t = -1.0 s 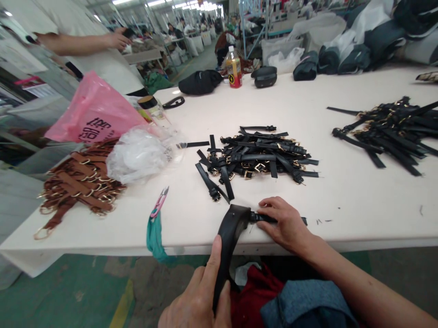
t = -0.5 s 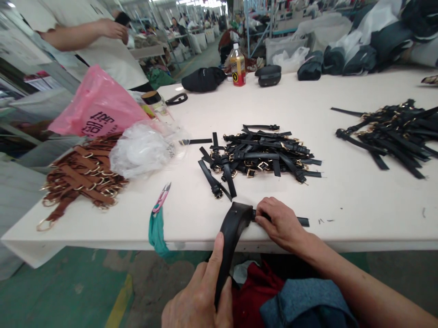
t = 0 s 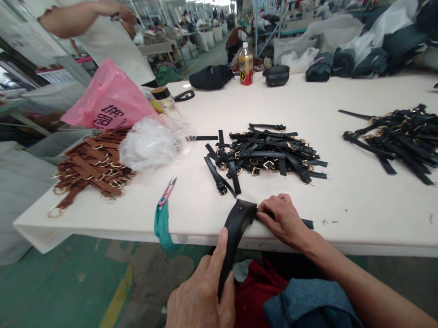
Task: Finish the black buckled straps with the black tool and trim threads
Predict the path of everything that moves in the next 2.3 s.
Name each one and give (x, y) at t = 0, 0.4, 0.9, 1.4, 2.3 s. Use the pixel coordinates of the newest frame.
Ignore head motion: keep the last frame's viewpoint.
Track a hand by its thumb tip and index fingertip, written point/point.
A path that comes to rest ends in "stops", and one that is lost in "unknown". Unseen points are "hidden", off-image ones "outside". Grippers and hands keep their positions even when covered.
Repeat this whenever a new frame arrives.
black electric thread trimmer: (233, 239) (227, 241) hidden hidden (242, 222)
right hand: (259, 214)/(261, 217) (256, 205)/(257, 208) (255, 202)/(256, 205) (257, 199)/(257, 203) (274, 218)/(268, 209)

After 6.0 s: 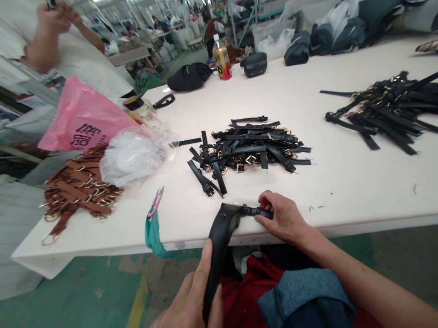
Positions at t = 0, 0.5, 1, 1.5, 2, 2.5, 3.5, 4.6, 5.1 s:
black electric thread trimmer: (230, 227) (222, 226) (221, 243) (206, 239) (211, 244) (211, 242) (204, 240) hidden hidden
black strap with gold buckle: (266, 213) (264, 213) (263, 212) (260, 214) (262, 210) (264, 208) (261, 207) (258, 205) (254, 208)
right hand: (260, 217)/(260, 206) (259, 216)/(256, 209) (255, 214)/(254, 212) (257, 214)/(255, 213) (254, 213)/(248, 209) (249, 209)/(250, 213) (252, 210)/(246, 208) (251, 202)/(248, 204) (248, 205)/(245, 204)

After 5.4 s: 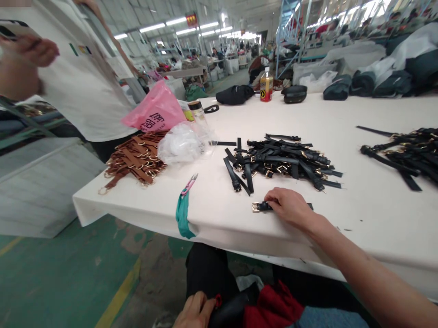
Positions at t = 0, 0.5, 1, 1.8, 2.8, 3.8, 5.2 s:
pink thread snips with teal ribbon: (189, 185) (189, 185) (196, 181) (246, 211) (247, 211) (249, 210) (257, 202)
right hand: (272, 202)/(265, 204) (266, 211)/(263, 210) (265, 206)/(267, 210) (263, 206)/(264, 209) (262, 205)/(264, 209) (271, 205)/(269, 206) (264, 194)/(266, 197)

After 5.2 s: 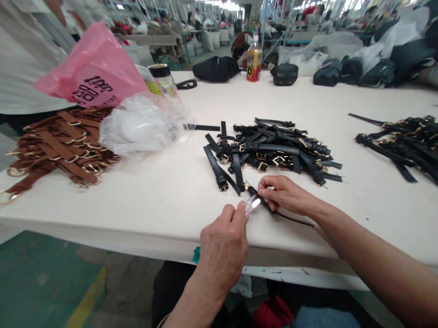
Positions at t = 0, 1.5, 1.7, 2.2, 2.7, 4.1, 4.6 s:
pink thread snips with teal ribbon: (251, 206) (244, 210) (232, 211) (233, 217) (235, 214) (246, 213) (252, 212)
black strap with gold buckle: (277, 210) (261, 210) (263, 211) (260, 209) (259, 207) (270, 205) (274, 203)
left hand: (245, 217)/(246, 203) (239, 218)/(244, 216) (227, 220)/(232, 211) (225, 231)/(228, 216) (227, 230)/(231, 213) (240, 231)/(242, 213) (246, 229)/(250, 212)
right hand: (260, 195)/(262, 198) (256, 199)/(257, 204) (268, 198)/(277, 211) (249, 211)/(247, 203) (249, 211)/(245, 206) (261, 197)/(258, 193) (266, 194)/(262, 188)

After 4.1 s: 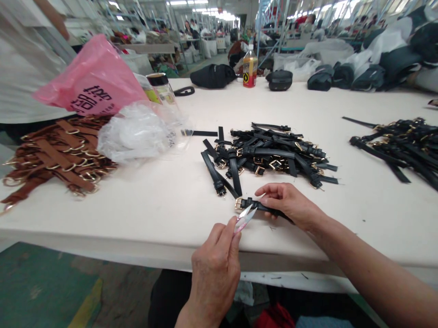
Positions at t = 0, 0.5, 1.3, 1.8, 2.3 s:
pink thread snips with teal ribbon: (244, 218) (250, 217) (246, 212) (247, 210) (248, 209)
left hand: (239, 236)/(241, 218) (244, 234)/(248, 217) (242, 231)/(242, 212) stops
right hand: (258, 201)/(256, 197) (263, 198)/(260, 192) (262, 206)/(257, 189) (263, 205)/(261, 189) (263, 205)/(261, 190)

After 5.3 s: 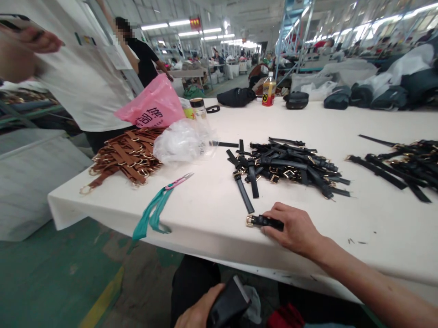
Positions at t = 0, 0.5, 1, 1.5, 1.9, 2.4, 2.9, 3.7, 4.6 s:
black electric thread trimmer: hidden (223, 277) (221, 264) (239, 285) (240, 296) (289, 298) (264, 277) (234, 252) (232, 258)
right hand: (266, 228)/(262, 220) (268, 231)/(265, 224) (264, 255)/(255, 215) (252, 294)/(231, 257) (271, 295)/(262, 280) (291, 303)/(284, 287) (272, 228)/(266, 218) (277, 228)/(279, 227) (267, 223)/(267, 227)

